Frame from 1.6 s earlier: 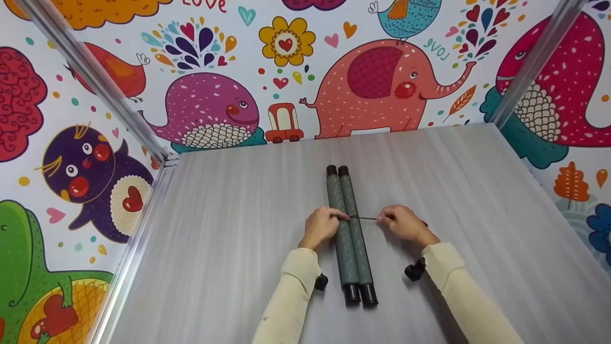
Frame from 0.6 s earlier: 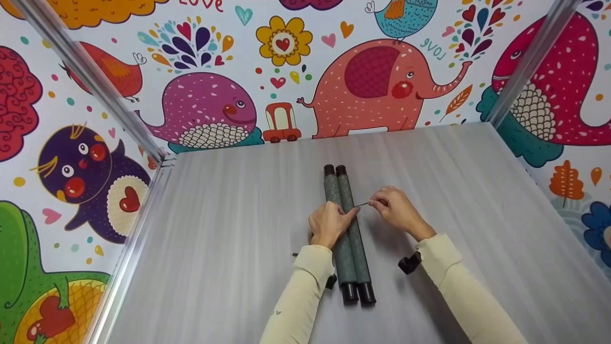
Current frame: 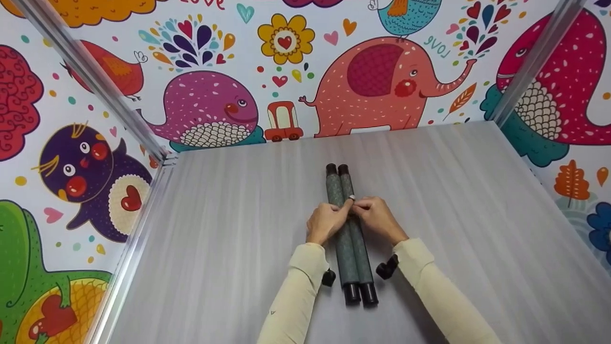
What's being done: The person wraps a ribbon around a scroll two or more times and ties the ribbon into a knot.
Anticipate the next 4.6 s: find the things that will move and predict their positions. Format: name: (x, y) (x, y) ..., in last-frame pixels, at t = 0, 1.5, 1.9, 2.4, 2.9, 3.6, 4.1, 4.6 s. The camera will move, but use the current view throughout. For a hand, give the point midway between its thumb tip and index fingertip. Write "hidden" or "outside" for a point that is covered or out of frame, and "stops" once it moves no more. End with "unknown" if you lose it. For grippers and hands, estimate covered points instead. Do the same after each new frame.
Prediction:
thin brown ribbon: (351, 206) (345, 212) (341, 215) (341, 214) (341, 214) (336, 219) (341, 215) (343, 212)
left hand: (345, 216) (337, 217) (330, 212) (331, 200) (334, 203) (319, 241) (332, 219) (339, 215)

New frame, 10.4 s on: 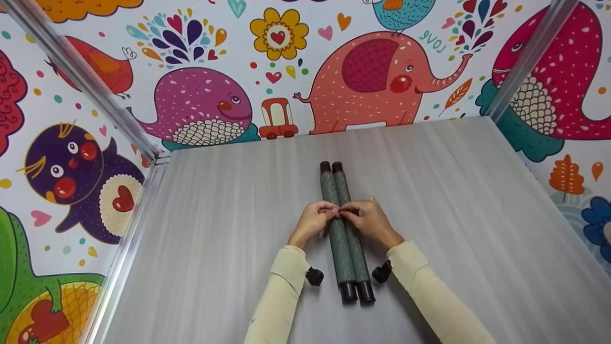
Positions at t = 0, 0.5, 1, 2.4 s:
left hand: (337, 214) (338, 210) (337, 212) (317, 231)
right hand: (339, 215) (341, 212) (344, 212) (364, 221)

